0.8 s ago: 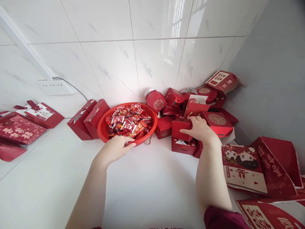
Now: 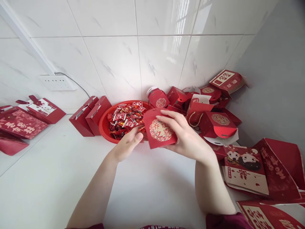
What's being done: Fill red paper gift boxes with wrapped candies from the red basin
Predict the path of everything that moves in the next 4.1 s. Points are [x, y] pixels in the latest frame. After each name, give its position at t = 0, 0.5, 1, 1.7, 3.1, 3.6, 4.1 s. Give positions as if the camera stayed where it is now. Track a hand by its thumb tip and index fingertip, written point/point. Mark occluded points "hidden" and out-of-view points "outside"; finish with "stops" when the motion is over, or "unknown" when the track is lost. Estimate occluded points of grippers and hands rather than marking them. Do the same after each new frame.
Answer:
small red gift box with gold emblem: [160, 128] [144, 127] [143, 128] [139, 129] [154, 134] [152, 139] [149, 149]
left hand: [145, 133]/[148, 127] [145, 141]/[129, 111] [145, 144]/[133, 114] [140, 144]/[127, 121] [149, 142]/[152, 140] [140, 135]/[133, 144] [134, 145]/[130, 157]
right hand: [161, 145]/[157, 118] [173, 138]/[162, 132] [156, 143]/[153, 140] [160, 129]/[158, 122] [167, 128]/[168, 138] [165, 129]/[173, 144] [156, 141]/[152, 139]

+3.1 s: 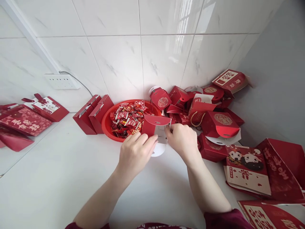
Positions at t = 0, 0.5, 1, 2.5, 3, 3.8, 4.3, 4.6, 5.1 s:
small red gift box with gold emblem: [156, 132] [154, 137] [151, 147] [148, 165] stops
red wrapped candy with dark picture: hidden hidden hidden hidden [120, 130] [151, 170] stops
left hand: [151, 140]/[154, 138] [142, 133]/[135, 142] [136, 143]/[132, 154] [123, 130]/[125, 126] [122, 127]/[123, 128] [143, 143]/[147, 143] [117, 133]/[119, 130] [120, 133]/[121, 130] [120, 132]/[120, 127]
right hand: [169, 126]/[170, 137] [167, 128]/[175, 142] [158, 138]/[154, 137] [163, 137]/[163, 138] [165, 136]/[165, 139] [164, 137]/[165, 137] [163, 137]/[163, 137] stops

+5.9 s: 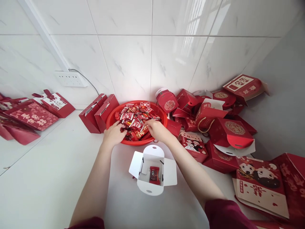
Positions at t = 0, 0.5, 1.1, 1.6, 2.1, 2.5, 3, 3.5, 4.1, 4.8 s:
dark red wrapped candy with white print: hidden [144, 115] [152, 139] [154, 174] [154, 174] [154, 174] [154, 174] [154, 174] [154, 174] hidden
red and white wrapped candy: hidden hidden hidden hidden hidden hidden [139, 107] [145, 125] [148, 175] hidden
left hand: [126, 130]/[125, 127] [125, 130]/[125, 128] [128, 129]/[127, 127] [126, 128]/[125, 129] [132, 113]/[133, 111] [141, 106]/[139, 103] [142, 105]/[142, 106] [150, 128]/[148, 130] [135, 174]/[135, 149] [152, 185]/[154, 160]
right hand: [149, 125]/[145, 125] [143, 116]/[142, 116] [152, 141]/[146, 138] [159, 152]/[154, 149] [169, 145]/[165, 141] [169, 143]/[166, 139] [170, 142]/[168, 139] [173, 142]/[170, 139] [177, 151]/[170, 150] [167, 178]/[161, 163]

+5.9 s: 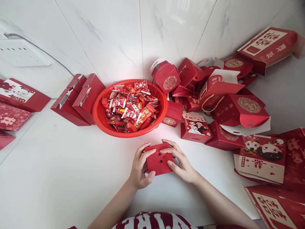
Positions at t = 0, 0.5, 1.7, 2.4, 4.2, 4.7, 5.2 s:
small red gift box with gold emblem: [159, 159] [157, 157] [108, 182] [108, 182] hidden hidden [50, 95]
left hand: [155, 171]/[155, 151] [145, 158]/[150, 150] [78, 192]/[79, 168] outside unknown
right hand: [168, 162]/[162, 154] [176, 168]/[164, 154] [160, 184]/[152, 180] [158, 188]/[153, 185] unknown

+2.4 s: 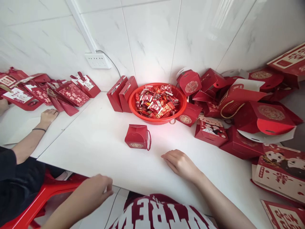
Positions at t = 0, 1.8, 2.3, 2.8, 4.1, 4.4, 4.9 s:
small red gift box with gold emblem: [137, 137] hidden hidden [109, 85] stops
red gift box with cream double-happiness panel: [285, 217] hidden hidden hidden outside [237, 191] [186, 136]

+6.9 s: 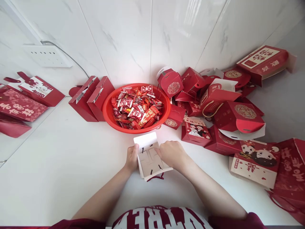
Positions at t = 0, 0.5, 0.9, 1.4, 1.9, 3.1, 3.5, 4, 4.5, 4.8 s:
red gift box with cream double-happiness panel: [152, 158] [155, 163] [154, 163] [153, 163] [157, 157] [155, 155] stops
left hand: [137, 144]/[145, 153] [142, 144]/[144, 145] [143, 150]/[150, 146] [144, 149]/[152, 150] [156, 177]/[154, 143] [151, 177]/[149, 143] [149, 175]/[147, 141] stops
right hand: [157, 149]/[164, 153] [155, 148]/[154, 151] [151, 153]/[151, 151] [151, 178]/[158, 180] [155, 169]/[159, 170] [129, 91]/[129, 91] [125, 101]/[127, 99] [125, 94]/[125, 98] [125, 100]/[128, 104] [146, 108]/[141, 112]

